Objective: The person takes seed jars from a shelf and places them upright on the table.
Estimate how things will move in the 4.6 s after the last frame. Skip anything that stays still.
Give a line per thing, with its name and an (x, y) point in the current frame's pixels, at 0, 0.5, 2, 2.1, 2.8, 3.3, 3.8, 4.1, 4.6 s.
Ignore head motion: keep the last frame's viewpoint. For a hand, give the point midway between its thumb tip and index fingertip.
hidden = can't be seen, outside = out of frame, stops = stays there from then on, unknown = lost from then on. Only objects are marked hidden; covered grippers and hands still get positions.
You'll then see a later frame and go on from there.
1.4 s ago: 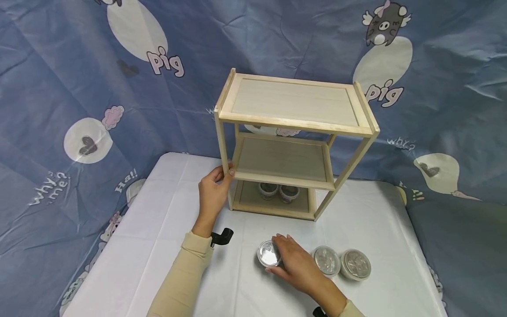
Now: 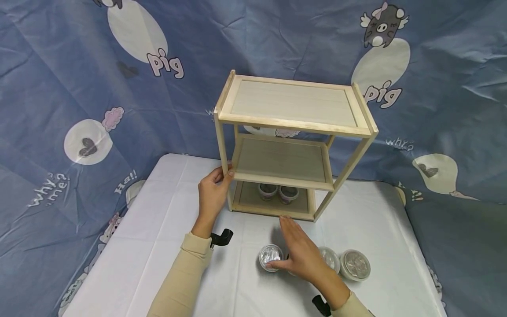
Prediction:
small clear seed jar with shiny lid: (289, 193) (289, 193) (289, 192) (288, 192) (285, 199) (268, 220) (250, 243) (245, 251) (246, 255)
right hand: (269, 241) (277, 211) (284, 186) (284, 185) (278, 196) (262, 220) (243, 243) (238, 252) (239, 256)

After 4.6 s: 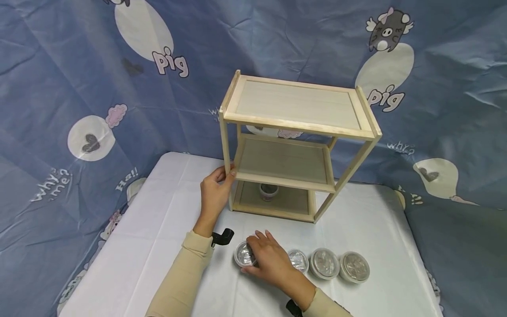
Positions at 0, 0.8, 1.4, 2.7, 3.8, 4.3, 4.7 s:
small clear seed jar with shiny lid: (269, 190) (269, 190) (269, 190) (265, 189) (239, 222) (225, 247) (220, 253)
right hand: (240, 255) (239, 256) (237, 253) (260, 191) (232, 224) (219, 245) (215, 252)

